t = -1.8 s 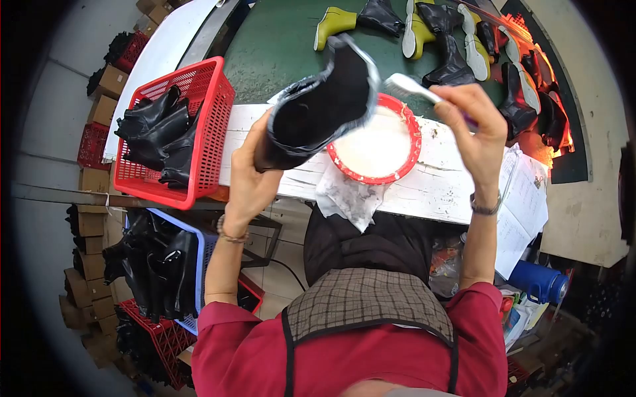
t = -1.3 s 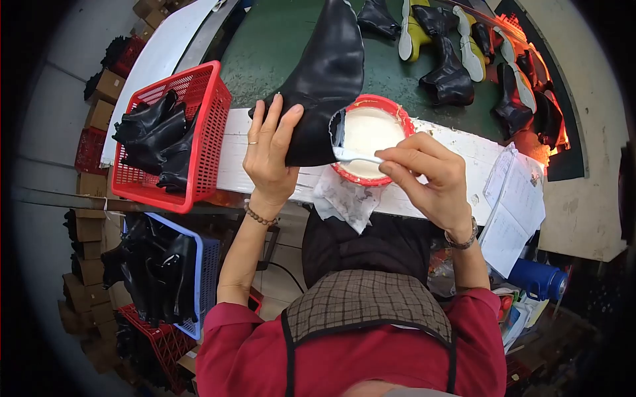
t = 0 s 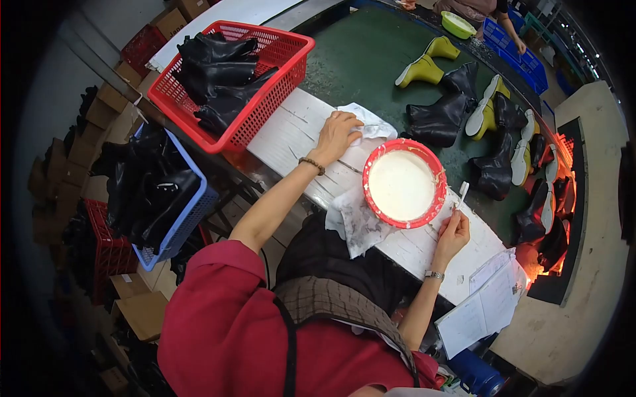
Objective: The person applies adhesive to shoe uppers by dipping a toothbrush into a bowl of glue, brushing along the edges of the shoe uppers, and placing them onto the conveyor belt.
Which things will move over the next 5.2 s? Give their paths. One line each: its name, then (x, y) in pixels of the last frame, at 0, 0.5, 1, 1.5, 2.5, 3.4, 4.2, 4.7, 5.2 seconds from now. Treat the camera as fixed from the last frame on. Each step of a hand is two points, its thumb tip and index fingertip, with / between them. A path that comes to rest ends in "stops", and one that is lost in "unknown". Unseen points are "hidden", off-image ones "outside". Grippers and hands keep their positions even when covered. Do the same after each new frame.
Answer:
white and purple toothbrush: (460, 200) (461, 200) (458, 201) (438, 210) (441, 219) (429, 197) (433, 209) (422, 201) (436, 191)
black shoe upper: (233, 104) (233, 104) (237, 99) (240, 62) (319, 151) (332, 145) (323, 134) (379, 165) (394, 160)
white cloth rag: (368, 122) (337, 163) (349, 175) stops
left hand: (361, 134)/(360, 124) (333, 182)/(334, 172) (247, 113)/(252, 77) (214, 46)/(216, 26) (333, 129)/(334, 114) (345, 106)/(336, 91) (284, 165)/(310, 129) (334, 193)/(351, 162) (353, 184)/(371, 150)
right hand: (457, 212)/(451, 211) (456, 212)/(450, 213) (455, 213)/(449, 216) (444, 216)/(447, 213) (447, 225)/(448, 223) (432, 204)/(435, 199) (439, 222)/(443, 218) (427, 211)/(430, 207) (440, 205)/(445, 197)

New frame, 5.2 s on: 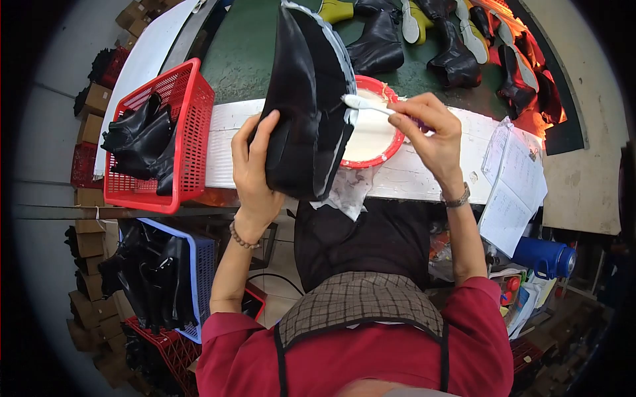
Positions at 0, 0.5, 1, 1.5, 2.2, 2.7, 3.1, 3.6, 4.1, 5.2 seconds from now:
white and purple toothbrush: (380, 108) (374, 140) (398, 127) (394, 106) (361, 91) (348, 87) (402, 97) (404, 128) (412, 132) (412, 127)
black shoe upper: (308, 107) (312, 69) (264, 97) (282, 123) (335, 154) (326, 150) (268, 110) (273, 38) (312, 8) (312, 8)
left hand: (293, 156)/(278, 114) (295, 108)/(285, 72) (239, 138)/(236, 131) (243, 163)/(245, 144) (280, 179)/(297, 164) (273, 183)/(289, 165) (245, 165)/(256, 146) (274, 59)/(274, 58) (304, 2)/outside unknown
right hand: (394, 119)/(394, 107) (386, 146)/(384, 137) (410, 126)/(412, 123) (406, 111)/(404, 100) (377, 93)/(372, 85) (363, 91)/(359, 81) (412, 108)/(407, 104) (424, 123)/(418, 129) (426, 124)/(423, 127) (424, 123)/(421, 124)

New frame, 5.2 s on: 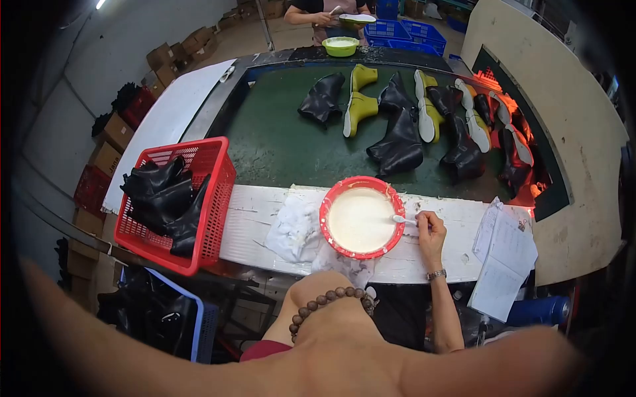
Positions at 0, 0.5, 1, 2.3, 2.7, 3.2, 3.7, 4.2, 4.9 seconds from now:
white and purple toothbrush: (409, 220) (409, 221) (409, 219) (403, 212) (382, 236) (405, 214) (392, 216) (383, 237) (394, 221)
black shoe upper: (188, 225) (188, 225) (188, 225) (278, 231) (280, 231) (282, 270) (344, 288) (331, 285) (277, 214)
left hand: (208, 320)/(158, 81) (260, 331)/(190, 121) (226, 357)/(127, 229) (274, 215)/(267, 203) (303, 227)/(276, 184) (308, 225)/(321, 248) (353, 278)/(360, 255) (345, 268)/(348, 253) (276, 186)/(263, 173)
right hand: (420, 216)/(417, 218) (419, 217)/(417, 219) (420, 215)/(416, 218) (415, 220)/(415, 215) (393, 239)/(395, 235) (403, 229)/(407, 215) (387, 238)/(392, 220) (396, 238)/(392, 229) (403, 224)/(406, 220)

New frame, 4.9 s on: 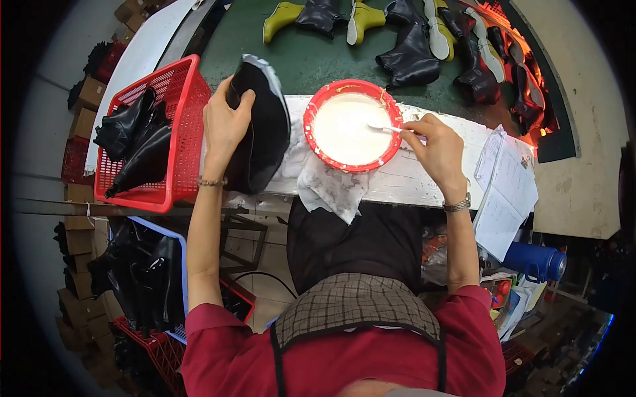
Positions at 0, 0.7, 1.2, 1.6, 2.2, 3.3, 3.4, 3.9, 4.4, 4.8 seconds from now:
white and purple toothbrush: (393, 130) (399, 134) (374, 125) (370, 119) (368, 130) (375, 110) (387, 121) (363, 106) (395, 123) (359, 116)
black shoe upper: (256, 127) (253, 125) (304, 126) (303, 97) (312, 74) (278, 137) (274, 137) (303, 158) (297, 150) (331, 176)
left hand: (251, 92)/(237, 81) (245, 170)/(237, 122) (286, 176)/(272, 128) (288, 156)/(276, 102) (303, 126)/(291, 80) (227, 187)/(263, 151) (223, 188)/(258, 149) (244, 202)/(279, 156) (243, 198)/(276, 158) (273, 210)/(308, 188)
right hand: (404, 133)/(407, 130) (409, 139)/(412, 137) (384, 131)/(386, 126) (385, 124)/(386, 114) (383, 134)/(384, 130) (395, 115)/(393, 104) (400, 124)/(399, 114) (382, 109)/(378, 101) (405, 127)/(404, 120) (377, 118)/(373, 109)

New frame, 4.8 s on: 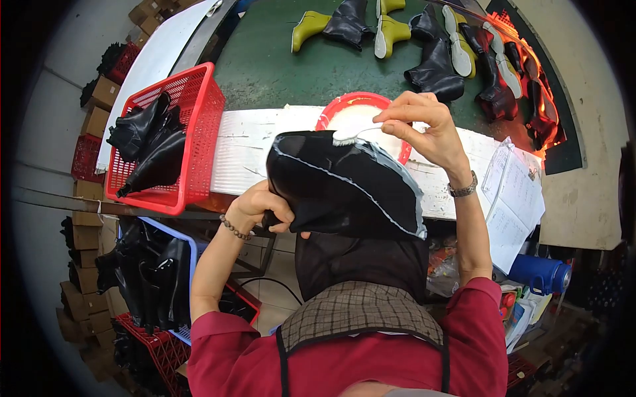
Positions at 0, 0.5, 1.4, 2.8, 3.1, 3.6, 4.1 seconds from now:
white and purple toothbrush: (368, 129) (381, 105) (433, 119) (369, 136) (396, 146) (382, 134) (376, 129)
black shoe upper: (340, 187) (317, 155) (335, 71) stops
black shoe upper: (157, 164) (157, 164) (157, 164) (325, 221) (311, 198) (325, 197) (287, 132)
left hand: (283, 217)/(317, 197) (275, 192)/(290, 171) (191, 115)/(187, 91) (326, 217)/(331, 190) (310, 183)/(305, 171) (327, 174)/(323, 166) (268, 117)/(268, 117)
right hand: (384, 131)/(381, 122) (399, 110)/(396, 104) (433, 134)/(432, 128) (371, 154)/(378, 137) (404, 148)/(406, 142) (399, 142)/(396, 132) (347, 159)/(355, 144)

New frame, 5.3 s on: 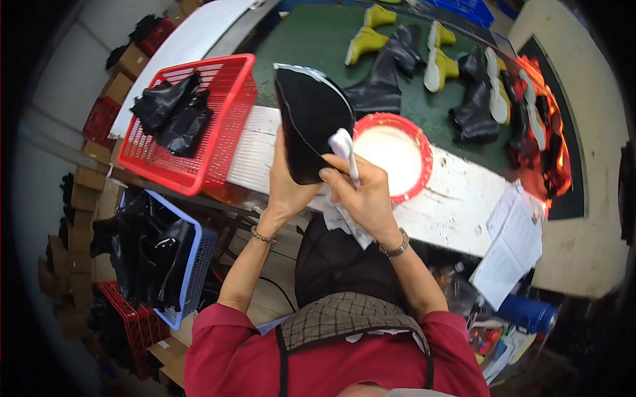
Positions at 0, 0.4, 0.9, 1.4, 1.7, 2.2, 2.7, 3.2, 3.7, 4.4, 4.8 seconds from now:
white and purple toothbrush: (351, 161) (421, 169) (440, 140) (420, 185) (404, 206) (422, 170) (430, 158) (409, 155) (423, 124) (442, 154) (448, 157)
black shoe upper: (311, 121) (331, 136) (372, 160) (360, 119) (359, 117) (325, 141) (310, 165) (355, 211) (352, 175) (331, 74) (327, 76)
left hand: (327, 176)/(286, 121) (323, 185)/(297, 129) (338, 205)/(335, 145) (352, 172)/(324, 125) (348, 151)/(335, 124) (290, 190)/(276, 127) (258, 217)/(278, 176) (302, 228)/(332, 197) (299, 216)/(322, 190) (314, 85)/(318, 64) (183, 97)/(176, 85)
right hand: (330, 172)/(328, 165) (428, 172)/(433, 166) (447, 151)/(448, 142) (430, 194)/(433, 183) (418, 212)/(421, 200) (430, 169)/(433, 167) (438, 163)/(438, 155) (425, 156)/(424, 148) (433, 138)/(430, 131) (446, 167)/(440, 171) (453, 166)/(446, 179)

